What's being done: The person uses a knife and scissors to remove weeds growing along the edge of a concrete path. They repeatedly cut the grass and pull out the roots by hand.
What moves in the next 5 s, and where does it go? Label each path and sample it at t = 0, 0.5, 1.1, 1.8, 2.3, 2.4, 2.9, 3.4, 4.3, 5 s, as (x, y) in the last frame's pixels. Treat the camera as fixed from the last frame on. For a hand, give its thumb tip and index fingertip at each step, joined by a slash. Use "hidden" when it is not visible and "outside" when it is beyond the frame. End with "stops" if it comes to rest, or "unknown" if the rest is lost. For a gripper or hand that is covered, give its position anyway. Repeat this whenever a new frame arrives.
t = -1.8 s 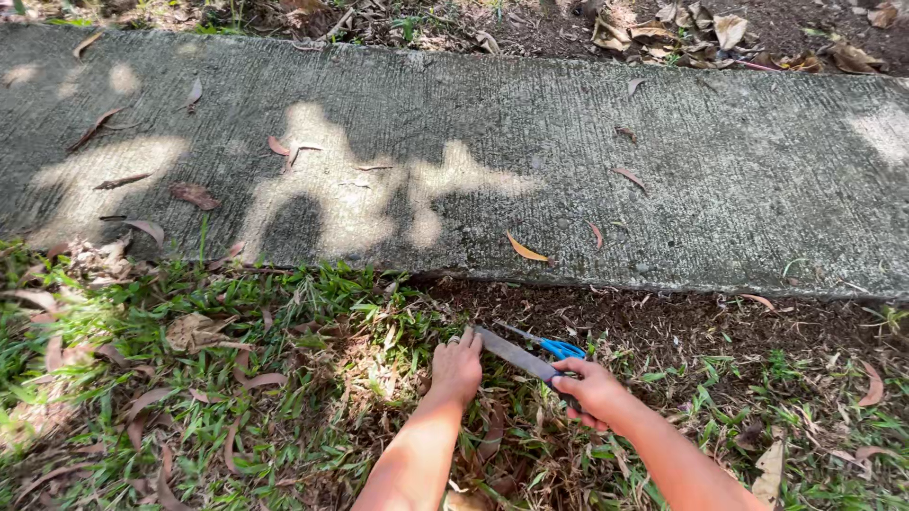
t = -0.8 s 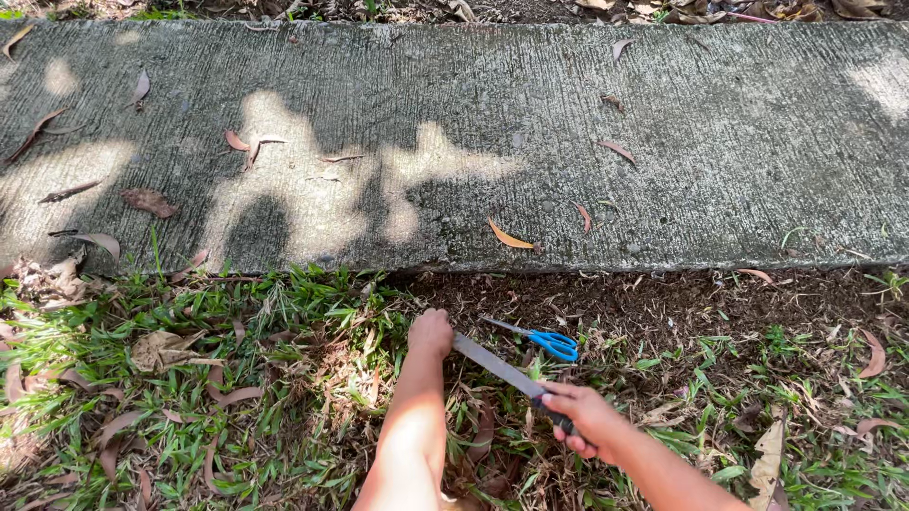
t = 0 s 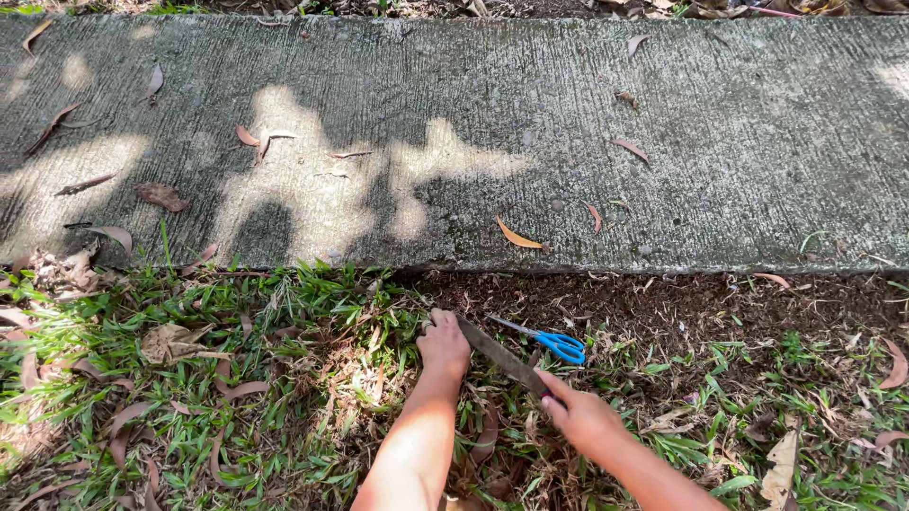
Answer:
long knife with dark handle: (511, 365) (506, 372) (494, 387) (501, 369) (491, 341) (500, 351) (447, 353) (381, 391) (429, 366) (417, 366)
left hand: (453, 332)/(444, 318) (447, 324)/(445, 328) (452, 325)/(447, 324) (451, 323)/(447, 316) (445, 326)/(441, 313) (442, 323)/(450, 297) (403, 335)/(407, 333) (325, 298)/(336, 284) (411, 305)/(411, 306) (303, 328)/(297, 328)
right hand: (547, 404)/(541, 374) (539, 403)/(534, 381) (519, 420)/(515, 396) (528, 407)/(526, 377) (512, 373)/(514, 347) (529, 390)/(528, 360) (474, 395)/(476, 362) (406, 436)/(414, 403) (449, 403)/(460, 381) (434, 410)/(445, 382)

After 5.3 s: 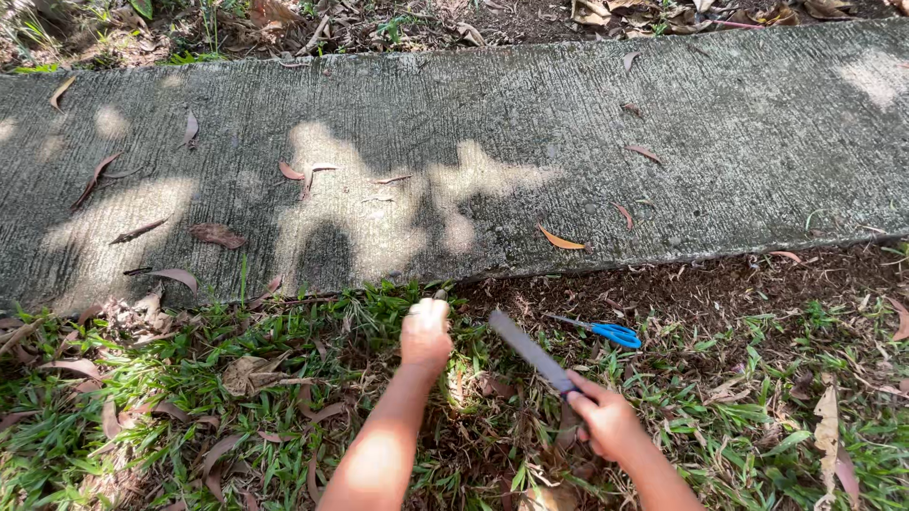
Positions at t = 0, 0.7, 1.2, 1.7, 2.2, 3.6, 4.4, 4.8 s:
long knife with dark handle: (537, 359) (610, 335) (606, 376) (613, 367) (641, 349) (648, 348) (622, 351) (677, 329)
left hand: (439, 324)/(443, 317) (504, 323)/(505, 314) (506, 329)/(506, 321) (525, 331)/(527, 311) (515, 326)/(507, 327) (512, 320)/(505, 317) (507, 317)/(499, 312) (517, 329)/(515, 323)
right hand: (572, 396)/(569, 372) (581, 417)/(581, 394) (576, 441)/(579, 412) (566, 431)/(568, 407) (570, 421)/(570, 398) (569, 425)/(575, 396) (560, 426)/(547, 407) (615, 354)/(604, 346)

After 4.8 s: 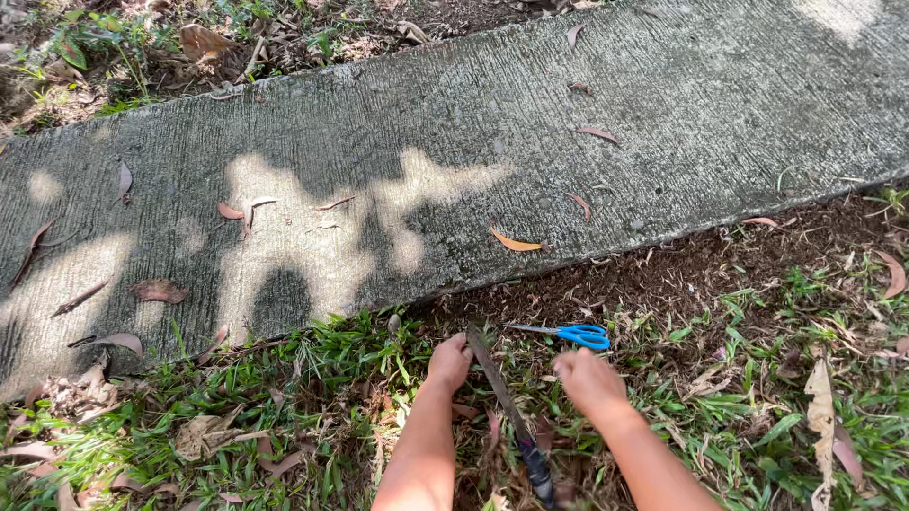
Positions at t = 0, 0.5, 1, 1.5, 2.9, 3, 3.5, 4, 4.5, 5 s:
long knife with dark handle: (508, 412) (508, 412) (508, 412) (508, 412) (508, 412) (508, 412) (508, 412) (471, 493) outside (411, 500)
blue-handled scissors: (571, 334) (529, 352) (525, 426) (568, 388) (486, 364) (486, 369) (472, 409) stops
left hand: (470, 350)/(469, 343) (475, 336)/(475, 339) (449, 333)/(451, 326) (457, 332)/(462, 333) (454, 337)/(459, 332) (452, 335)/(455, 331) (422, 395)/(430, 382) (413, 383)/(413, 376) (440, 401)/(425, 367) (454, 345)/(456, 341)
right hand: (568, 368)/(559, 359) (541, 362)/(550, 364) (534, 443)/(535, 449) (563, 400)/(575, 403) (492, 376)/(509, 362) (492, 381)/(509, 373) (531, 454)/(531, 430) (540, 446)/(546, 425) (538, 491)/(541, 483) (540, 472)/(538, 470)

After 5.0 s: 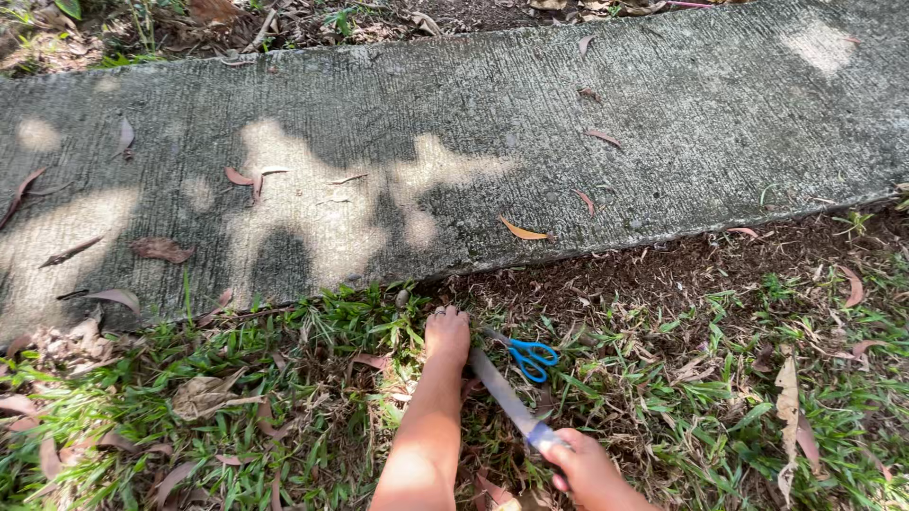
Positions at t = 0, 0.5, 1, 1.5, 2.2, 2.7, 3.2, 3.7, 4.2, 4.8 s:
long knife with dark handle: (513, 405) (491, 377) (486, 381) (472, 389) (458, 412) (439, 382) (423, 383) (428, 357) (430, 374) (424, 350)
left hand: (460, 325)/(460, 322) (448, 316)/(447, 318) (445, 326)/(447, 325) (439, 340)/(439, 333) (431, 342)/(427, 343) (433, 320)/(425, 318) (423, 321)/(425, 321) (422, 314)/(420, 318) (400, 309)/(401, 315) (423, 340)/(429, 330)
right hand: (543, 444)/(540, 443) (523, 419)/(519, 423) (507, 411)/(506, 416) (508, 420)/(500, 419) (514, 435)/(514, 413) (502, 425)/(502, 398) (483, 415)/(480, 390) (492, 415)/(486, 380) (482, 398)/(478, 376) (497, 363)/(514, 347)

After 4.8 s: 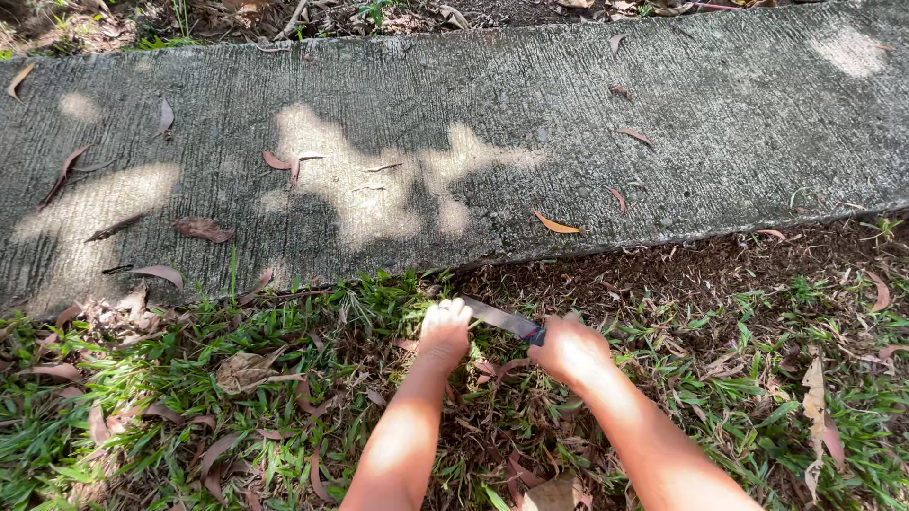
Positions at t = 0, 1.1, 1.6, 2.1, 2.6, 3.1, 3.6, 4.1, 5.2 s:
long knife with dark handle: (508, 322) (543, 361) (516, 340) (511, 352) (497, 329) (482, 321) (462, 324) (470, 313) (457, 305)
left hand: (456, 327)/(461, 317) (470, 311)/(466, 306) (462, 313)/(460, 290) (423, 309)/(423, 307) (456, 299)/(452, 283) (427, 301)/(426, 300) (416, 312)/(415, 313) (431, 290)/(432, 284) (387, 290)/(384, 291)
right hand: (537, 349)/(553, 334) (572, 396)/(577, 366) (538, 377)/(542, 346) (537, 391)/(540, 361) (511, 354)/(518, 327) (502, 348)/(506, 323) (482, 357)/(485, 328) (488, 332)/(486, 328) (484, 313)/(487, 317)

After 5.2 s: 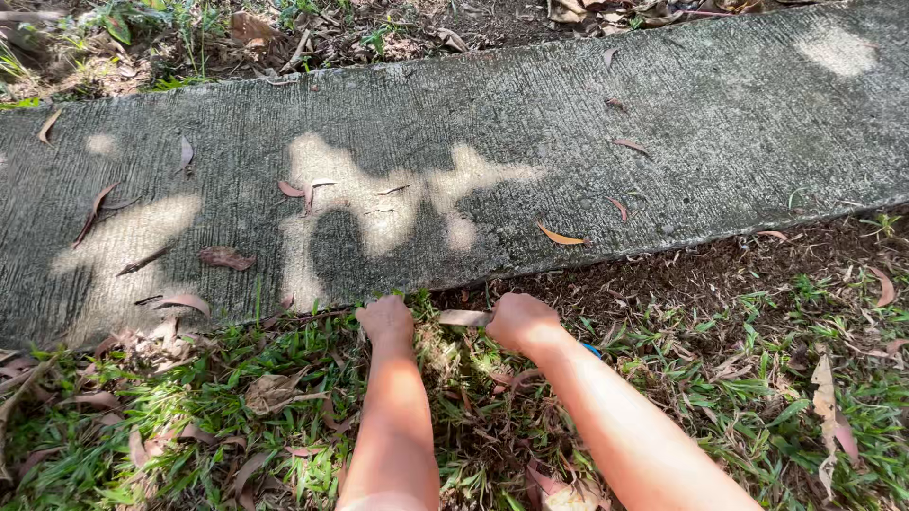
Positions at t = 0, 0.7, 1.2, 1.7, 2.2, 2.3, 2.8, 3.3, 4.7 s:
long knife with dark handle: (469, 318) (465, 307) (462, 303) (464, 317) (464, 307) (464, 310) (460, 333) (526, 336) (505, 363)
left hand: (399, 306)/(396, 307) (438, 316)/(440, 302) (440, 318)/(435, 317) (411, 320)/(409, 315) (424, 313)/(420, 297) (423, 310)/(418, 304) (402, 315)/(399, 309) (434, 319)/(439, 312) (455, 297)/(452, 295)
right hand: (495, 325)/(499, 329) (491, 309)/(498, 312) (491, 317)/(492, 317) (488, 323)/(495, 319) (487, 316)/(493, 310) (490, 320)/(497, 316) (492, 352)/(490, 345) (549, 360)/(555, 346) (533, 388)/(540, 371)

